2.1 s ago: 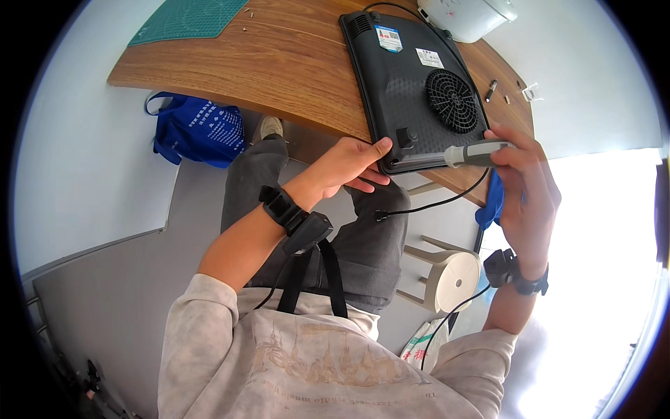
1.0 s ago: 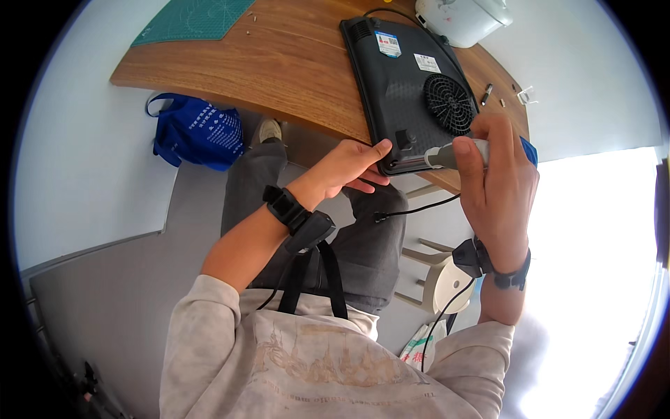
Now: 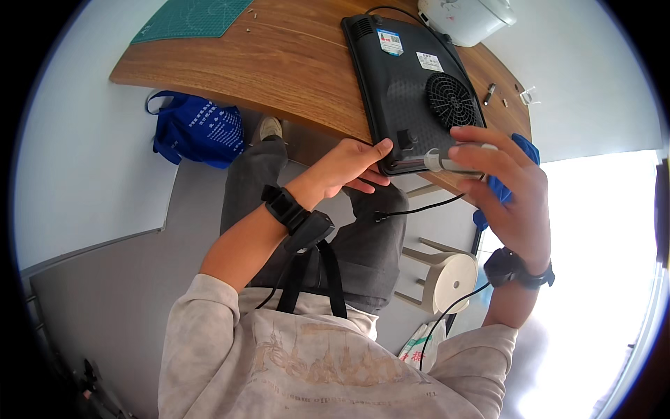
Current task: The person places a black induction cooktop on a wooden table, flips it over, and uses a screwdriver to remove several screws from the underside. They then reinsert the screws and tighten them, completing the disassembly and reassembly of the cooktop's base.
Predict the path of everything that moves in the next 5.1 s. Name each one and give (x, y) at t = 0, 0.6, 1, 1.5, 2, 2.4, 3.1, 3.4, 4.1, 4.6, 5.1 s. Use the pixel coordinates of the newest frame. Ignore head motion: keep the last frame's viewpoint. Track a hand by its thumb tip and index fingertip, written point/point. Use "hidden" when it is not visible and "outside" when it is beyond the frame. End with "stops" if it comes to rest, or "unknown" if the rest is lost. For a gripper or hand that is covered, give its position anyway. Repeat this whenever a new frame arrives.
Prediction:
gray-handled screwdriver: (439, 160) (450, 162) (454, 169) (439, 182) (422, 175) (431, 157) (462, 188) (458, 189) (457, 181) (451, 175) (448, 154)
right hand: (471, 177)/(456, 152) (485, 176)/(478, 161) (486, 185)/(482, 173) (468, 222)/(454, 198) (412, 192)/(442, 175) (425, 141)/(469, 144) (487, 210)/(484, 196) (483, 213)/(478, 201) (485, 210)/(486, 208) (481, 213)/(486, 204) (483, 170)/(476, 164)

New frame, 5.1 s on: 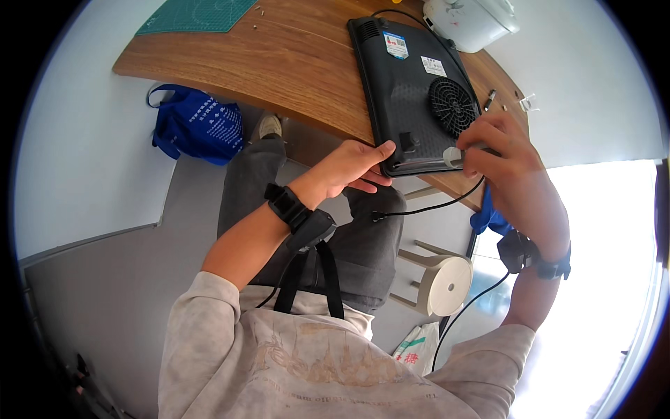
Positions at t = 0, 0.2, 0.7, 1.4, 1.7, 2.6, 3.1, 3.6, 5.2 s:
black induction cooktop: (421, 97) (419, 97) (419, 97) (420, 97) (420, 96) (425, 97) (394, 89) (373, 80) (413, 90)
gray-handled screwdriver: (450, 157) (452, 156) (452, 162) (442, 175) (447, 168) (477, 175) (481, 214) (457, 219) (428, 254)
left hand: (394, 141)/(391, 170) (393, 142)/(391, 169) (393, 141)/(391, 170) (395, 141)/(391, 169) (394, 140)/(390, 169) (386, 154)/(390, 168) (303, 124)/(298, 117) (264, 96)/(261, 92) (418, 169)/(428, 165)
right hand: (483, 173)/(476, 167) (482, 169)/(470, 157) (484, 178)/(466, 166) (448, 175)/(470, 175) (457, 167)/(472, 156) (499, 177)/(511, 175) (507, 212)/(504, 217) (484, 217)/(482, 220) (445, 254)/(449, 254)

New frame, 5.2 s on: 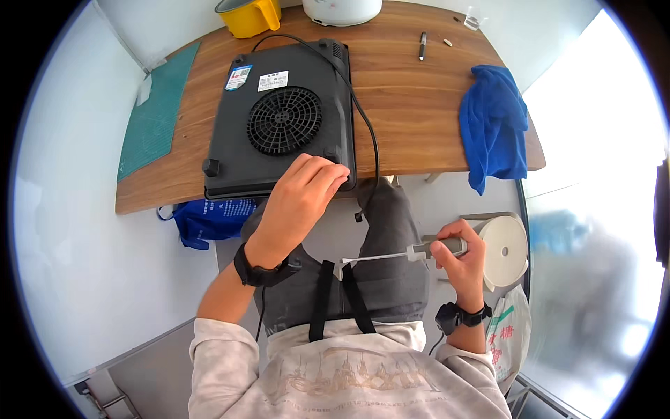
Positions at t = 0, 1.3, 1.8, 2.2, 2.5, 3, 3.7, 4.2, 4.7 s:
gray-handled screwdriver: (411, 252) (408, 252) (409, 254) (409, 255) (411, 255) (411, 255) (431, 235) (419, 168) (416, 161)
left hand: (341, 180)/(343, 172) (344, 185)/(349, 177) (344, 184)/(347, 178) (344, 184)/(348, 178) (340, 188)/(349, 179) (342, 188)/(351, 175) (342, 185)/(343, 176) (339, 178)/(321, 144) (347, 183)/(324, 142)
right hand: (430, 244)/(440, 241) (426, 244)/(436, 240) (426, 246)/(437, 242) (427, 248)/(437, 243) (429, 247)/(439, 243) (429, 248)/(439, 243) (450, 233)/(464, 222) (444, 174)/(453, 154) (441, 159)/(449, 143)

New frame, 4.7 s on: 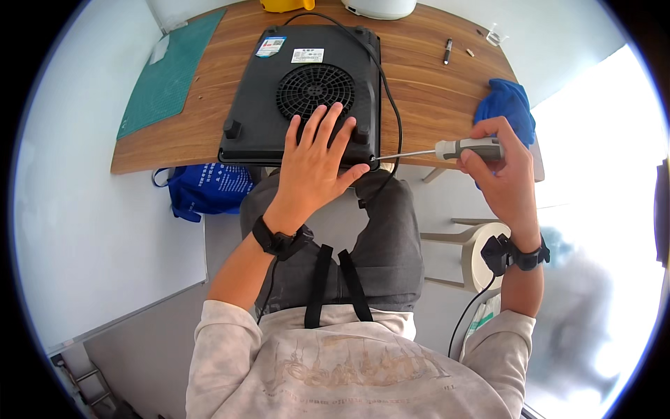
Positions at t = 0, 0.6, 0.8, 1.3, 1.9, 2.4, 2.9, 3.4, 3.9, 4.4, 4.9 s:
gray-handled screwdriver: (442, 151) (437, 147) (434, 150) (415, 148) (403, 146) (383, 138) (398, 133) (437, 147) (443, 161) stops
right hand: (465, 152)/(473, 139) (461, 147)/(468, 135) (456, 150)/(465, 136) (438, 153)/(441, 125) (407, 140)/(439, 122) (401, 144)/(387, 111) (388, 109)/(444, 111) (458, 158)/(467, 135) (473, 178)/(476, 160) stops

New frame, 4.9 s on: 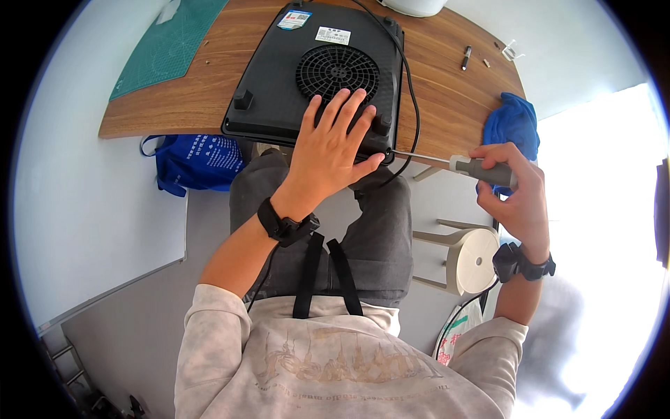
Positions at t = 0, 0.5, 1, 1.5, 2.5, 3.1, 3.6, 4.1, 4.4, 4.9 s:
gray-handled screwdriver: (456, 163) (458, 161) (458, 157) (457, 157) (445, 148) (434, 132) (466, 164) (459, 160) (455, 163) (453, 162)
right hand: (485, 183)/(490, 169) (486, 179)/(490, 162) (487, 174)/(491, 157) (486, 175)/(490, 158) (474, 162)/(474, 143) (443, 126)/(461, 110) (491, 164)/(499, 149) (495, 183)/(493, 174) (494, 186)/(491, 181) (493, 188)/(488, 183)

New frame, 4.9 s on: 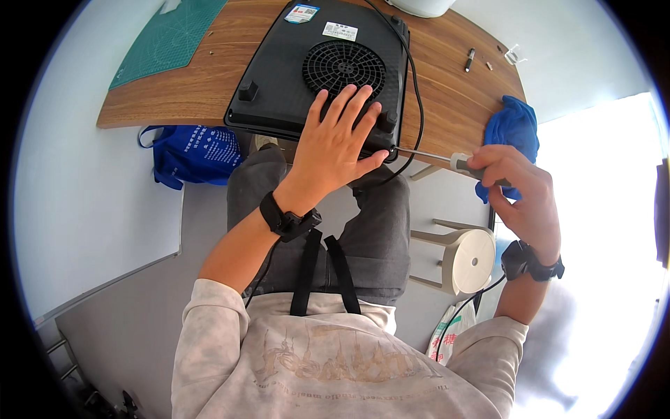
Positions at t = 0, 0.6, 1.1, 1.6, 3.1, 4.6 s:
gray-handled screwdriver: (457, 162) (455, 172) (452, 157) (460, 165) (429, 128) (469, 201)
right hand: (495, 189)/(491, 183) (481, 191)/(485, 177) (463, 169)/(474, 149) (478, 184)/(483, 173) (429, 109)/(456, 100) (499, 197)/(494, 203)

